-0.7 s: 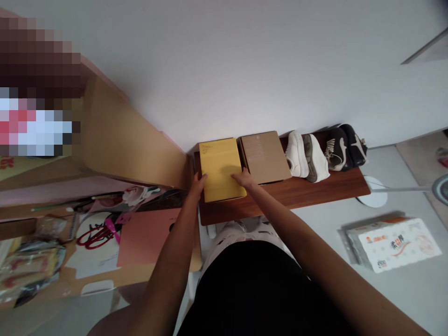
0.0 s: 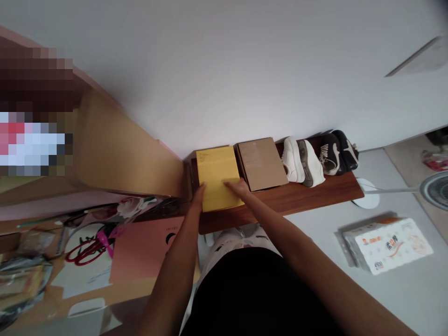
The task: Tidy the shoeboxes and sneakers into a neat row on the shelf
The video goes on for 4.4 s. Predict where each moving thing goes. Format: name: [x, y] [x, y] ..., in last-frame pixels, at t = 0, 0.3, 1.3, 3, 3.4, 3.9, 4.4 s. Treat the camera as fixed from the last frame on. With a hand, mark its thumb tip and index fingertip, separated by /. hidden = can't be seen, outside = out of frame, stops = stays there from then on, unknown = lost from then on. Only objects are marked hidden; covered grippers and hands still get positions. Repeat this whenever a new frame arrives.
yellow shoebox: [219, 178] [219, 179] [210, 179] [213, 178] stops
left hand: [206, 184]/[213, 185] [197, 186]/[207, 186] [208, 196]/[197, 186] [199, 194]/[196, 192] [201, 191]/[197, 189] [202, 189]/[198, 187] [201, 189]/[193, 186]

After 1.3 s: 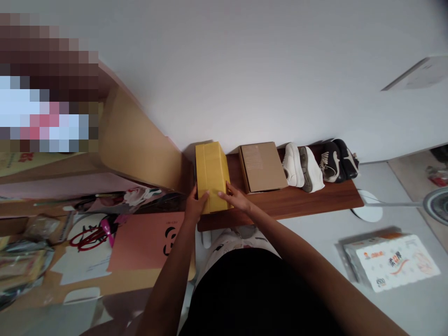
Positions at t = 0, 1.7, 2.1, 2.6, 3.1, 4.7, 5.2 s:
left hand: [209, 193]/[199, 183] [200, 191]/[198, 189] [203, 189]/[199, 186] [204, 187]/[199, 185] [202, 187]/[195, 184] [261, 178]/[248, 171] [261, 180]/[249, 174]
right hand: [217, 194]/[220, 183] [229, 190]/[230, 186] [230, 188]/[230, 186] [231, 187]/[230, 184] [234, 189]/[236, 182] unknown

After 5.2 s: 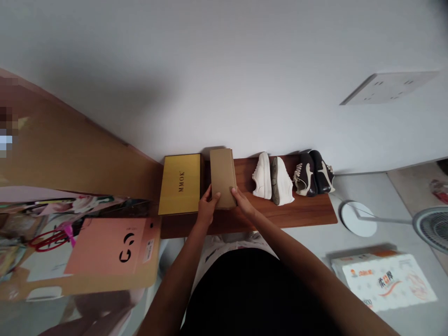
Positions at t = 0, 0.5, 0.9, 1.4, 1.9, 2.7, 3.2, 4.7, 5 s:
brown cardboard shoebox: [223, 178] [234, 176] [234, 177] [229, 176] stops
white sneaker: [281, 181] [281, 181] [281, 181] [281, 181] [281, 181] [281, 180] [281, 179] [275, 173] [275, 173]
left hand: [220, 192]/[212, 185] [216, 188]/[217, 188] [219, 189]/[220, 191] [214, 188]/[210, 186] [213, 188]/[210, 186] [251, 196]/[247, 186] [267, 191]/[262, 192] [270, 191]/[269, 192] [267, 191]/[267, 191]

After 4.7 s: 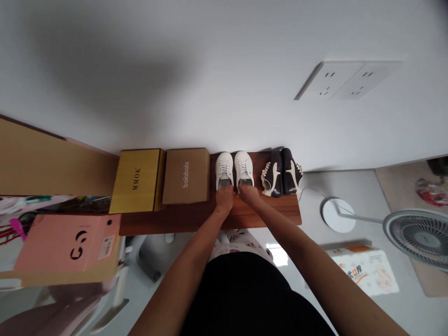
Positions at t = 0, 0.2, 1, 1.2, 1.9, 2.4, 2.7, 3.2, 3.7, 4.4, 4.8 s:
brown cardboard shoebox: [186, 175] [186, 175] [186, 175] [186, 175] [186, 175] [186, 175] [186, 175] [191, 178] [196, 181] [188, 174] [188, 174]
left hand: [235, 191]/[234, 192] [232, 192]/[232, 191] [275, 198]/[270, 193] [275, 197]/[271, 192] [273, 189]/[273, 188] [276, 189]/[275, 188] [246, 198]/[250, 196] [135, 204]/[138, 207] [138, 227]/[139, 225] [149, 232]/[152, 218] [232, 198]/[234, 192]
right hand: [239, 196]/[240, 193] [238, 194]/[239, 192] [286, 190]/[293, 193] [285, 190]/[294, 193] [281, 190]/[283, 189] [284, 188]/[284, 185] [250, 196]/[249, 192] unknown

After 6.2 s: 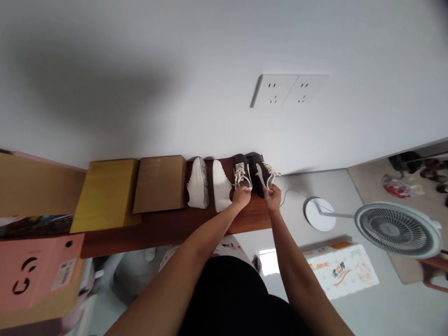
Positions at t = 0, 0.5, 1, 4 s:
yellow shoebox: [106, 194] [106, 194] [106, 194] [89, 203]

